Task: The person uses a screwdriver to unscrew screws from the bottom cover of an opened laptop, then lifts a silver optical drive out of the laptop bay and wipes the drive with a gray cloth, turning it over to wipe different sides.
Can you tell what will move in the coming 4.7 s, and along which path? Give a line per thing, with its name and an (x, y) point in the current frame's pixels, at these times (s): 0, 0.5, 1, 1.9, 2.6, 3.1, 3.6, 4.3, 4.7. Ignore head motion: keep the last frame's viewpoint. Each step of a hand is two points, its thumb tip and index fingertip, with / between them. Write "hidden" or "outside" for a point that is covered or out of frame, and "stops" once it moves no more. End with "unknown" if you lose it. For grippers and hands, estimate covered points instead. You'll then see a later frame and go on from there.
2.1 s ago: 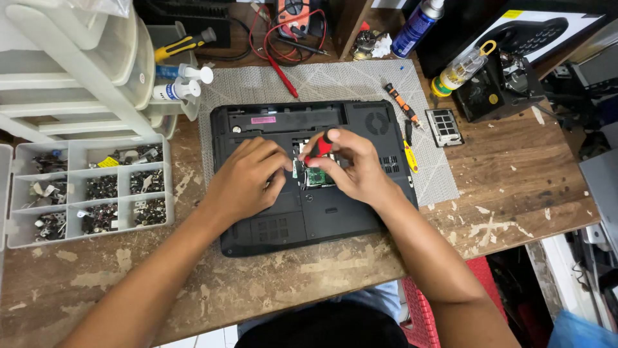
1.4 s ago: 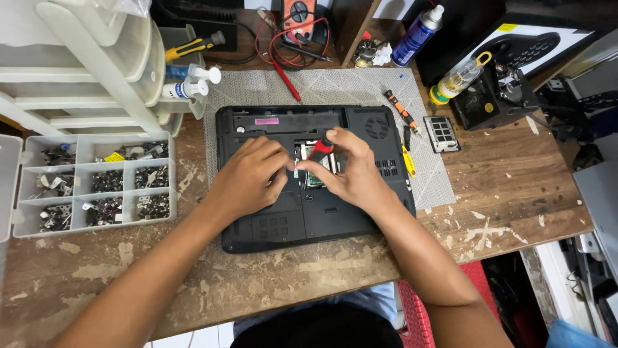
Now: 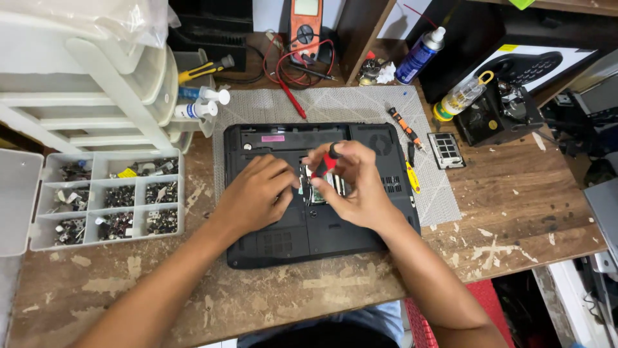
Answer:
red and black screwdriver: (327, 162) (329, 162) (326, 164) (325, 166) (331, 161) (325, 163) (323, 165) (344, 158) (358, 158)
black laptop: (320, 193) (320, 193) (320, 193) (320, 193) (315, 192) (315, 189) (316, 190) (334, 189) (347, 189)
left hand: (286, 184)/(292, 189) (286, 185)/(292, 191) (288, 188)/(291, 192) (279, 187)/(280, 189) (233, 186)/(225, 161) (227, 188)/(219, 161) (267, 183)/(265, 159) (278, 186)/(251, 149) (286, 196)/(265, 159)
right hand: (312, 183)/(335, 147) (312, 177)/(339, 147) (312, 181)/(338, 150) (315, 184)/(341, 159) (316, 177)/(349, 147) (317, 178)/(341, 148) (318, 179)/(335, 150) (333, 173)/(361, 138) (344, 173)/(371, 136)

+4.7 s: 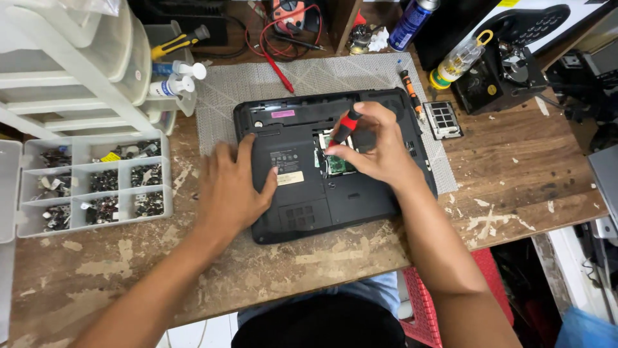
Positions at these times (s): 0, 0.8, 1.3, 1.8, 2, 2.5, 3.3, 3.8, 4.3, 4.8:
left hand: (274, 174)/(250, 137) (301, 194)/(317, 176) (303, 176)/(311, 168) (306, 173)/(312, 165) stops
right hand: (331, 148)/(356, 107) (337, 152)/(350, 113) (335, 145)/(353, 108) (338, 145)/(347, 106) (331, 152)/(345, 114) (332, 146)/(346, 107) (332, 147)/(344, 105) (338, 148)/(347, 106) (339, 155)/(341, 123) (345, 145)/(356, 102)

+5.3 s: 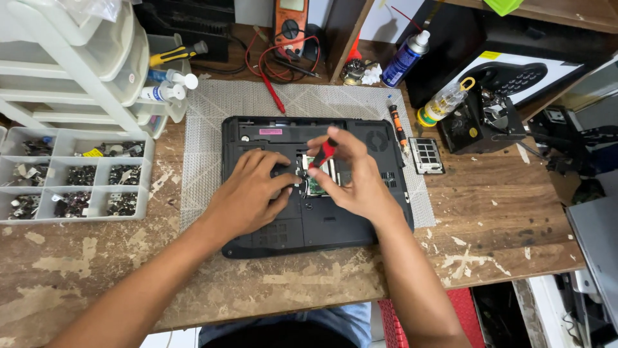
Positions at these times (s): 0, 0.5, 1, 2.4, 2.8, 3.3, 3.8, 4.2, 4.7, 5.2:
red and black screwdriver: (323, 155) (324, 154) (322, 156) (322, 158) (319, 157) (347, 137) (344, 135) (349, 134) (395, 122) (449, 114)
left hand: (285, 191)/(293, 184) (286, 191)/(291, 181) (286, 189)/(291, 180) (285, 191)/(291, 182) (285, 191)/(291, 181) (290, 192)/(294, 181) (292, 189)/(292, 184) (290, 186)/(294, 182) (336, 174)/(342, 173) (410, 144)/(411, 139)
right hand: (312, 171)/(329, 127) (312, 169)/(335, 128) (315, 172)/(332, 136) (313, 175)/(335, 136) (312, 173)/(328, 140) (339, 145)/(382, 103) (335, 143)/(379, 102) (341, 140)/(388, 100) (389, 120)/(415, 77) (443, 119)/(451, 97)

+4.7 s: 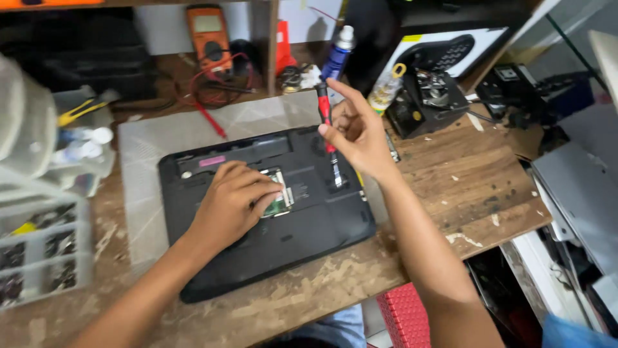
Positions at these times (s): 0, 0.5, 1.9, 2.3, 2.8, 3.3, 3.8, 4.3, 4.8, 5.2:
red and black screwdriver: (327, 128) (384, 106) (268, 181) (272, 181) (272, 179) (269, 180) stops
left hand: (276, 193)/(281, 191) (356, 141)/(356, 137) (178, 221)/(160, 179) (184, 222)/(167, 178) (175, 220)/(163, 175) (190, 221)/(168, 179) (182, 217)/(164, 177) (187, 206)/(168, 179) (185, 216)/(166, 179) (185, 220)/(164, 182)
right hand: (321, 126)/(333, 80) (380, 112)/(381, 89) (260, 199)/(249, 173) (262, 197)/(254, 171) (265, 194)/(256, 172) (263, 193)/(253, 172) stops

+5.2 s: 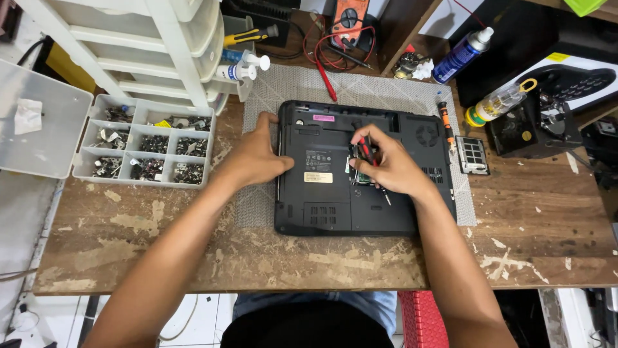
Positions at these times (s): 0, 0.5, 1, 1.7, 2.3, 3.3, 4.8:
red and black screwdriver: (367, 155) (369, 154) (395, 138) (392, 150) (403, 143) (402, 130) (405, 135)
left hand: (293, 167)/(278, 127) (286, 159)/(274, 127) (289, 154)/(275, 129) (291, 155)/(273, 127) (286, 155)/(274, 129) (286, 159)/(278, 134) (273, 159)/(273, 130)
right hand: (356, 165)/(354, 144) (359, 165)/(356, 143) (387, 141)/(401, 125) (378, 161)/(400, 122) (386, 153)/(420, 132) (385, 137)/(420, 114) (384, 140)/(423, 116)

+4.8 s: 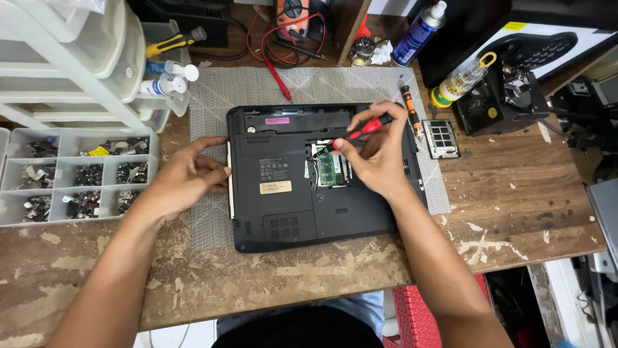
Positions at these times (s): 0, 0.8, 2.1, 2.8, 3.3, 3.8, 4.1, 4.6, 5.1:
red and black screwdriver: (359, 132) (360, 135) (349, 139) (359, 130) (385, 121) (386, 117) (381, 119) stops
black laptop: (325, 176) (325, 176) (325, 176) (325, 176) (342, 173) (333, 173) stops
silver optical drive: (230, 181) (229, 180) (227, 181) (225, 182) (248, 178) (244, 177) (237, 179) (233, 180) (223, 182)
left hand: (223, 174)/(222, 142) (220, 175)/(222, 140) (221, 176)/(219, 142) (225, 174)/(218, 140) (247, 169)/(244, 133) (241, 168)/(243, 133) (235, 168)/(243, 133) (239, 162)/(236, 126) (218, 156)/(234, 134)
right hand: (338, 140)/(374, 110) (341, 141)/(378, 117) (332, 145)/(364, 118) (341, 138)/(377, 107) (370, 123)/(416, 92) (377, 116)/(421, 87) (371, 120)/(414, 89) (361, 126)/(401, 94) (364, 124)/(404, 92)

